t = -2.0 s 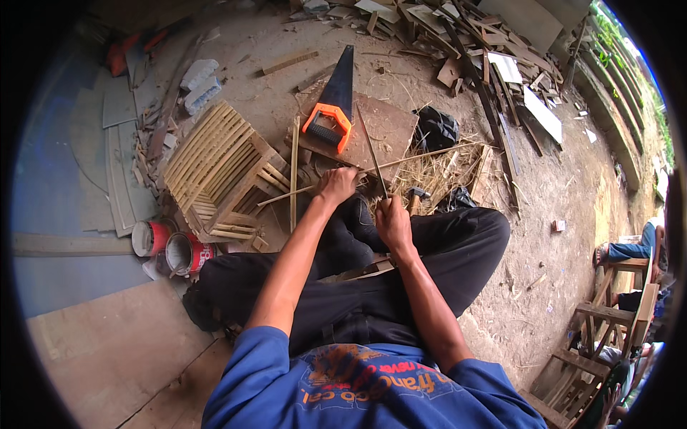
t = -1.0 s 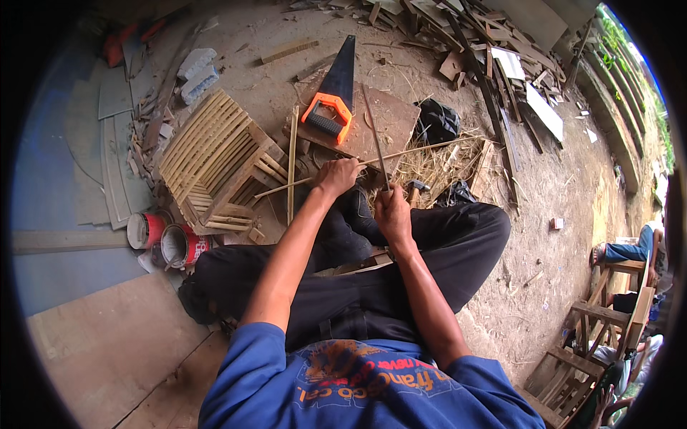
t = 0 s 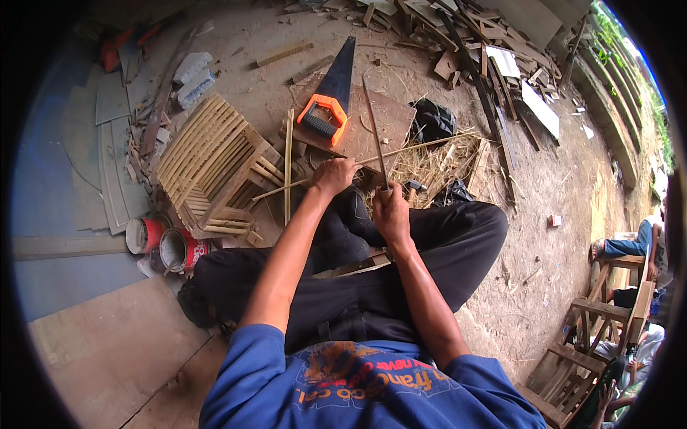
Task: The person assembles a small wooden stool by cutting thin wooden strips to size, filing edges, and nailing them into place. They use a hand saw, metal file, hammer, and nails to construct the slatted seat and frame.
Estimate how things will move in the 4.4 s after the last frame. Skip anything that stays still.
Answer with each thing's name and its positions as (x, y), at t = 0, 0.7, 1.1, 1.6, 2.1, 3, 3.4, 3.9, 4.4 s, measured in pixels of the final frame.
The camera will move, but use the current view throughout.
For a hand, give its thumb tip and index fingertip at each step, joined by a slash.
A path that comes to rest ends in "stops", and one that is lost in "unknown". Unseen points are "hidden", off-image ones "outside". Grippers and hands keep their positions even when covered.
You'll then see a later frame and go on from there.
machete: (377, 137) (378, 143) (377, 144) (374, 150) (371, 150) (377, 139) (374, 148) (377, 148) (371, 154)

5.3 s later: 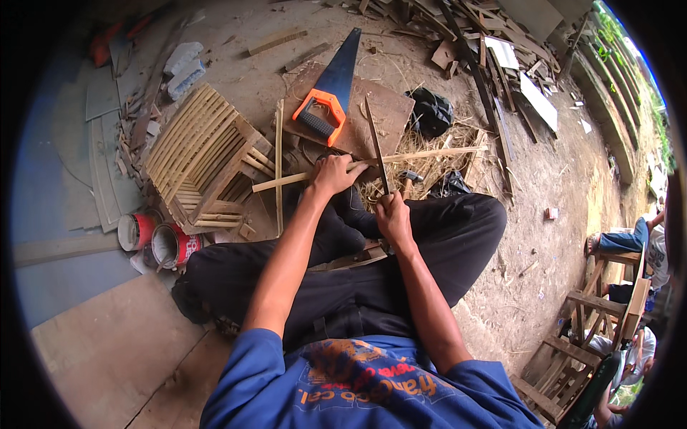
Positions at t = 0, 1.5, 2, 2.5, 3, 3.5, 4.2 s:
machete: (378, 149) (376, 145) (376, 145) (376, 145) (385, 134) (381, 142) (382, 145)
thin bamboo strip: (368, 163) (367, 159) (366, 157) (366, 158) (374, 150) (371, 156) (373, 159)
right hand: (379, 202)/(386, 201) (381, 197)/(389, 195) (381, 196)/(390, 195) (381, 196)/(389, 195) (384, 192)/(392, 189) (384, 193)/(393, 193) (387, 200)/(396, 198)

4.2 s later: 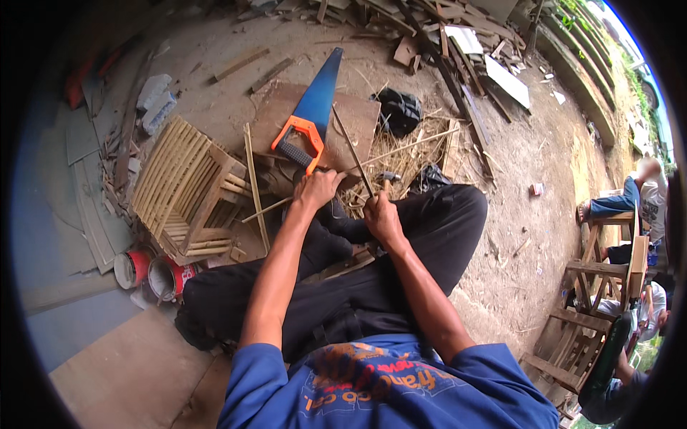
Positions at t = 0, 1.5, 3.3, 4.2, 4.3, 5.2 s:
machete: (355, 154) (348, 150) (351, 157) (352, 143) (355, 138) (389, 137)
thin bamboo strip: (349, 169) (340, 169) (341, 171) (341, 161) (347, 155) (333, 177)
left hand: (343, 174)/(331, 181) (333, 173)/(330, 180) (332, 177)/(326, 177) (338, 166)/(327, 168) (341, 163)/(330, 163) (323, 191)/(313, 191)
right hand: (368, 207)/(376, 204) (359, 203)/(367, 199) (361, 205)/(369, 202) (364, 202)/(370, 193) (367, 199)/(373, 187) (372, 185)/(381, 186)

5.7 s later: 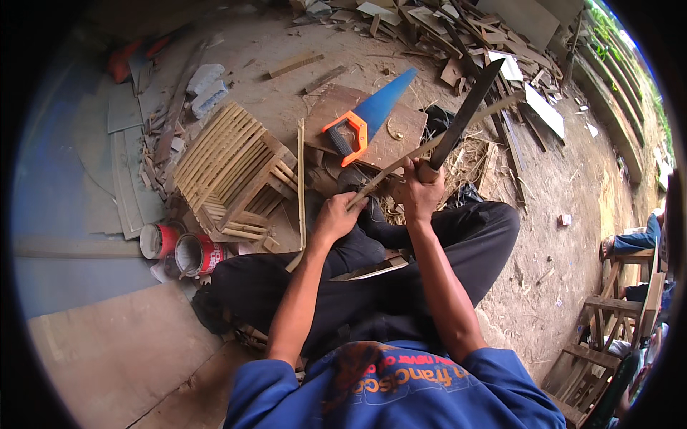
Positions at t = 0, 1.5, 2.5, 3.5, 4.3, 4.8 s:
machete: (464, 116) (412, 129) (306, 251) (402, 106) (304, 275) (407, 132)
thin bamboo strip: (384, 174) (336, 206) (347, 222) (344, 261) (365, 235) (360, 260)
short bamboo offcut: hidden (419, 148) (402, 202) stops
left hand: (366, 200)/(359, 203) (347, 196)/(346, 194) (352, 221)/(355, 230) (348, 265)/(348, 268) (373, 248)/(361, 243) (365, 260)/(363, 266)
right hand: (408, 161)/(419, 162) (404, 162)/(411, 173) (391, 241)/(395, 215) (447, 154)/(452, 155) (393, 253)/(397, 232) (451, 180)/(457, 179)

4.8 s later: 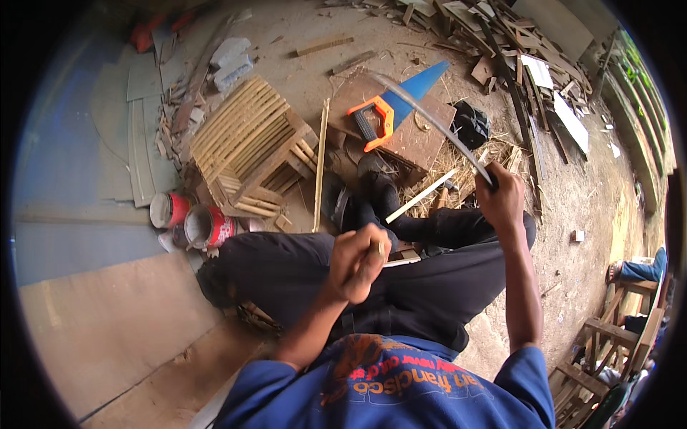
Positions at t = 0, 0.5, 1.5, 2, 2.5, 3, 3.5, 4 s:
machete: (438, 124) (332, 273) (333, 262) (328, 269) (332, 263) (382, 152) (346, 125) (201, 254)
thin bamboo strip: (377, 251) (396, 234) (391, 231) (393, 233) (388, 231) (383, 230) (317, 213) (236, 262)
left hand: (383, 252)/(380, 257) (402, 243)/(391, 242) (398, 240)/(390, 242) (397, 241)/(389, 242) (403, 257)/(394, 241) (388, 233)/(387, 233) (323, 215)/(329, 196) (245, 233)/(235, 218)
right hand: (477, 180)/(483, 180) (424, 255)/(428, 233) (437, 251)/(442, 229) (424, 252)/(429, 235) (426, 242)/(429, 225) (436, 200)/(439, 195) (387, 213)/(396, 214) (285, 231)/(215, 210)

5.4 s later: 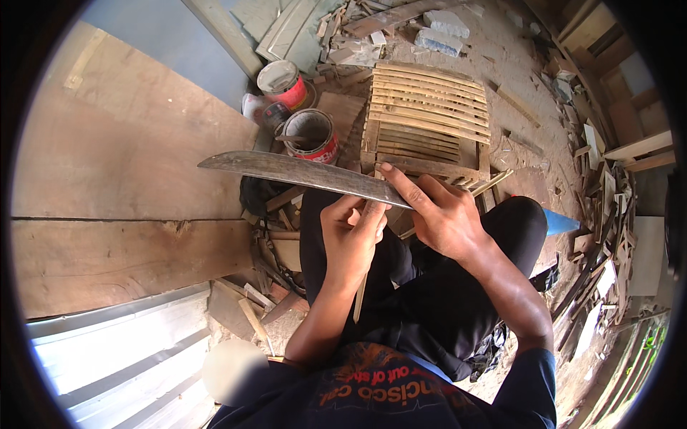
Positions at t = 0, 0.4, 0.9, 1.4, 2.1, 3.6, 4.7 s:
machete: (320, 177) (327, 174) (324, 176) (340, 172) (413, 119) (380, 94) (546, 257)
thin bamboo strip: (363, 268) (365, 217) (361, 274) (373, 210) (397, 204) (380, 196) (428, 159)
left hand: (381, 196)/(386, 197) (386, 199)/(388, 197) (376, 197)/(380, 193) (394, 196)/(397, 202) (410, 201)/(402, 183) (364, 129)/(362, 112) (354, 121)/(358, 118)
right hand: (412, 206)/(385, 166) (419, 206)/(396, 168) (409, 209)/(382, 173) (421, 212)/(402, 172) (419, 188)/(421, 183) (385, 133)/(392, 145) (522, 264)/(538, 274)

